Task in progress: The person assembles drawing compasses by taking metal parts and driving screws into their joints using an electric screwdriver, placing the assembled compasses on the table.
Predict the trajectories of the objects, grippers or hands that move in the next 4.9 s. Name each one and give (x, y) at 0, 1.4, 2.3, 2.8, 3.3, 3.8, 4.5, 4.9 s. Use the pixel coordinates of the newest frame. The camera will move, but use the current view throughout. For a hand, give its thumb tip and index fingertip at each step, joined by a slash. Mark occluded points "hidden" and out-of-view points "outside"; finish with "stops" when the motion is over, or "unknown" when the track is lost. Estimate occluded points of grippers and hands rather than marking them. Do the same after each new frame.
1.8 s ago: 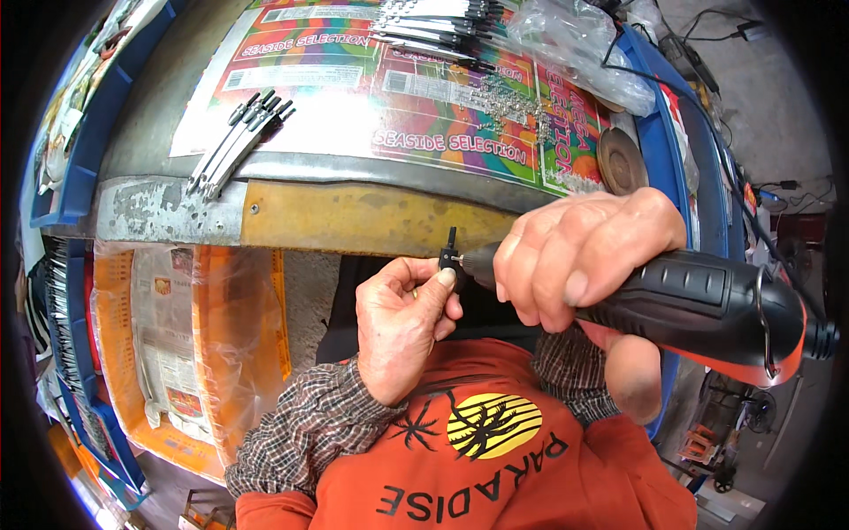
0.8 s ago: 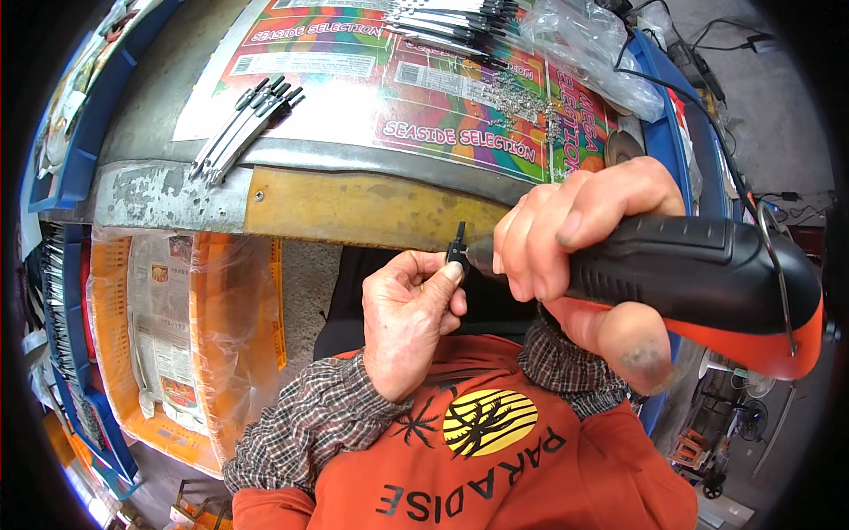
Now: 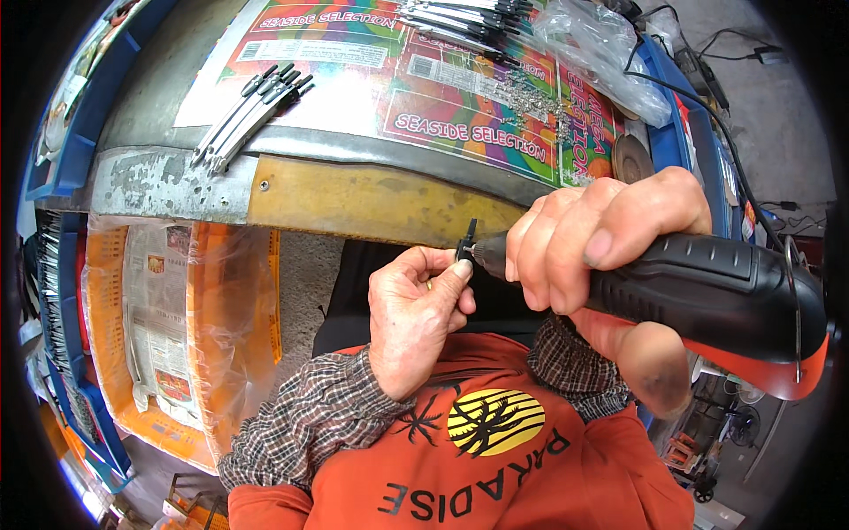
black and orange electric screwdriver: (677, 291) (687, 302) (732, 275) (726, 252) (720, 249) (729, 237) (702, 189) (716, 196)
silver drawing compass with black head: (466, 254) (461, 254) (271, 100) hidden hidden hidden (276, 112) (276, 112)
silver drawing compass with black head: hidden hidden hidden hidden hidden (470, 32) (463, 87) (511, 161)
left hand: (467, 261)/(467, 263) (464, 260)/(464, 260) (240, 110)/(250, 89) (400, 60)/(416, 43) (478, 61)/(486, 55) (475, 51)/(484, 41) (478, 99)/(475, 87) (503, 168)/(520, 155)
right hand: (659, 397)/(617, 258) (636, 407)/(610, 242) (707, 324)/(679, 217) (695, 281)/(670, 196) (685, 269)/(666, 197) (711, 225)/(678, 178) (675, 144)/(676, 137) (720, 183)/(689, 149)

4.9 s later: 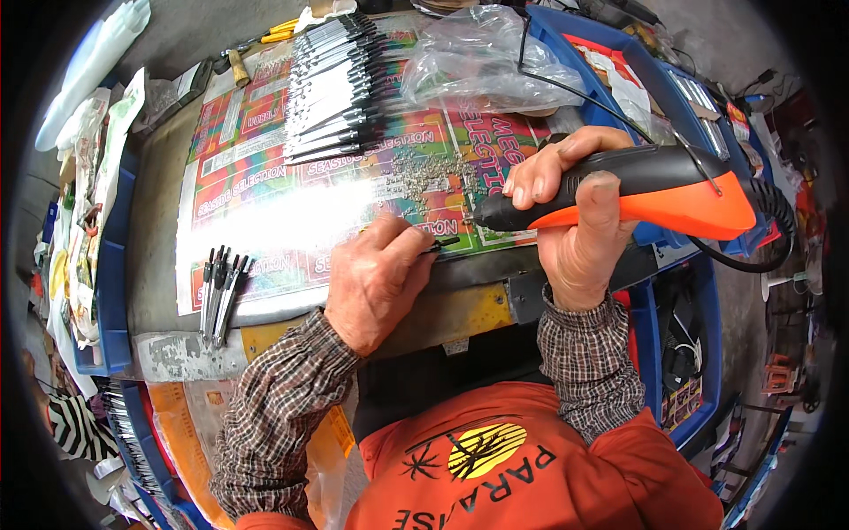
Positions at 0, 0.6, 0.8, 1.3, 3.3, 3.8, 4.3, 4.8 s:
black and orange electric screwdriver: (621, 192) (613, 201) (618, 205) (622, 209) (635, 221) (646, 246) (654, 301) (585, 376)
silver drawing compass with black head: (422, 249) (425, 252) (427, 253) (431, 250) (432, 253) (431, 256) (383, 298) (380, 363)
left hand: (420, 257)/(426, 241) (427, 257)/(428, 246) (426, 257)/(425, 246) (432, 260)/(439, 239) (428, 261)/(435, 245) (428, 263)/(432, 246) (388, 310)/(389, 299) (385, 373)/(386, 356)
right hand: (607, 183)/(570, 148) (623, 195)/(583, 150) (674, 211)/(585, 158) (672, 218)/(587, 162) (634, 216)/(598, 171) (651, 245)/(609, 187) (689, 332)/(608, 224) (610, 443)/(523, 285)

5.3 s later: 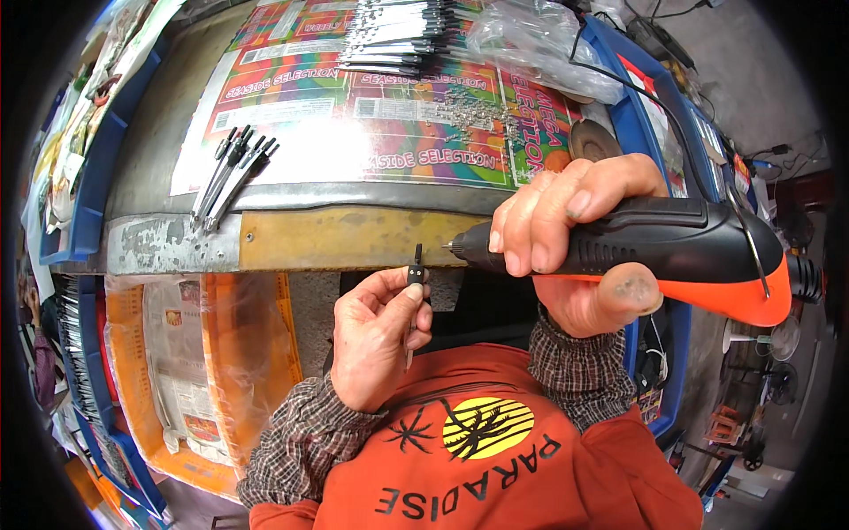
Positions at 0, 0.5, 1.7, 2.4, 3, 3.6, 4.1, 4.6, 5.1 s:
black and orange electric screwdriver: (637, 249) (615, 250) (579, 240) (582, 256) (568, 249) (553, 240) (549, 246) (575, 268) (572, 266)
silver drawing compass with black head: (415, 281) (422, 269) (427, 270) (429, 269) (427, 270) (427, 270) (426, 270) (426, 269) (409, 272)
left hand: (418, 286)/(422, 280) (424, 275)/(425, 277) stops
right hand: (667, 323)/(587, 193) (645, 335)/(562, 204) (519, 350)/(479, 207) (583, 390)/(492, 206) unknown

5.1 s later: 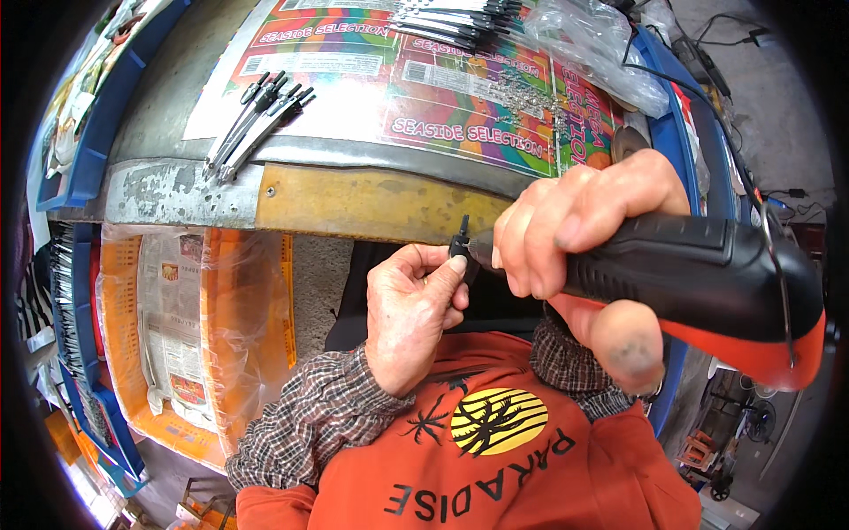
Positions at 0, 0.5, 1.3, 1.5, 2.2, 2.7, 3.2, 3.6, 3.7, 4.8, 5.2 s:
black and orange electric screwdriver: (663, 282) (710, 275) (709, 244) (708, 235) (706, 220) (724, 209) (719, 200) (713, 198) (714, 198) (630, 3) outside
silver drawing compass with black head: (441, 253) (422, 255) (288, 117) hidden hidden hidden hidden hidden hidden hidden hidden
right hand: (618, 412)/(577, 226) (701, 355)/(644, 212) (650, 280)/(640, 187) (646, 271)/(643, 181) (657, 248)/(646, 177) (702, 224)/(663, 163) (709, 193)/(671, 153) (695, 185)/(669, 153) (699, 187)/(668, 154) outside outside

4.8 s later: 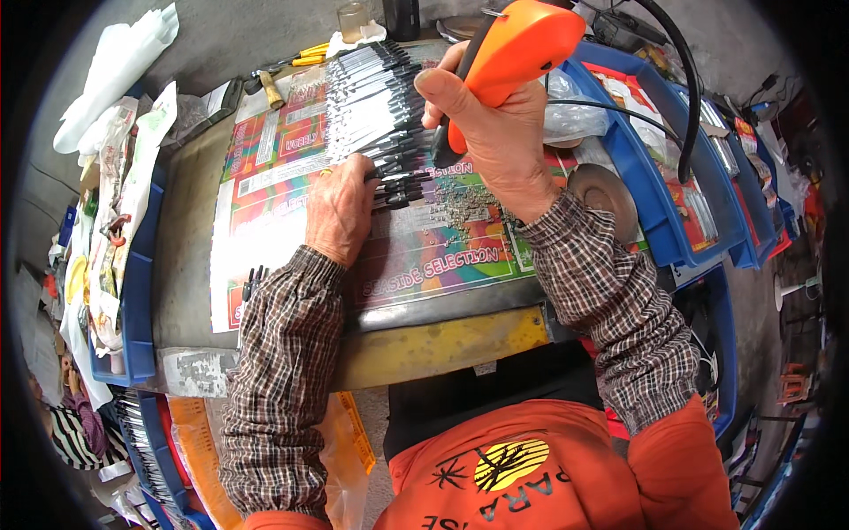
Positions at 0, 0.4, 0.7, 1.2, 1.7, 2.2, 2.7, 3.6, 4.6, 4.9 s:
black and orange electric screwdriver: (494, 73) (481, 77) (467, 85) (468, 84) (463, 80) (439, 80) (459, 75) (487, 58) (488, 69) (496, 68)
silver drawing compass with black head: hidden hidden hidden hidden hidden hidden hidden hidden (373, 190) (385, 219)
left hand: (372, 181)/(365, 169) (368, 182)/(366, 171) (368, 190)/(366, 180) (368, 198)/(368, 185) (371, 202)/(370, 188) (375, 211)/(373, 198) (373, 211)/(371, 198) (373, 214)/(371, 199) (361, 206)/(362, 190) (369, 233)/(373, 217)
right hand: (423, 86)/(434, 82) (408, 93)/(422, 93) (402, 97)/(422, 98) (402, 99)/(422, 102) (398, 91)/(417, 92) (370, 98)/(391, 80) (391, 91)/(409, 87) (418, 62)/(431, 66) (415, 79)/(430, 82) (419, 82)/(433, 84)

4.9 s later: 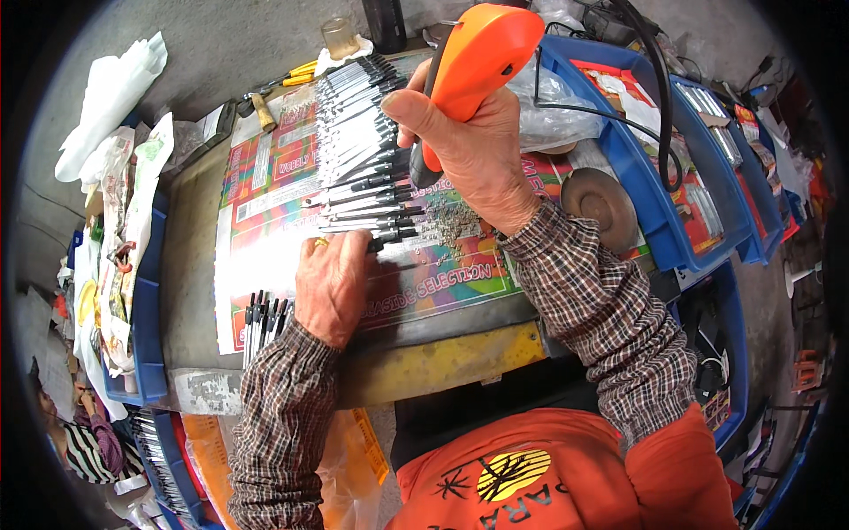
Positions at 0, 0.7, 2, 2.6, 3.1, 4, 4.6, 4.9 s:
black and orange electric screwdriver: (467, 82) (458, 101) (464, 104) (491, 99) (497, 97) (551, 146) (572, 197) (571, 198)
silver drawing compass with black head: (367, 246) (378, 269) (369, 274) stops
silver drawing compass with black head: hidden hidden (397, 206) (395, 200) (351, 174) (411, 286) (418, 292) (419, 293)
left hand: (361, 254)/(364, 240) (374, 278)/(376, 261) (396, 211)/(388, 197) (391, 207)/(390, 193) (357, 182)/(354, 171) (410, 292)/(410, 280) (415, 302)/(411, 297) (412, 300)/(414, 285)
right hand: (386, 106)/(404, 105) (377, 124)/(402, 124) (400, 112)/(412, 114) (443, 92)/(449, 97) (433, 98)/(444, 105) (551, 105)/(499, 113) (664, 181)/(547, 151) (647, 182)/(549, 149)

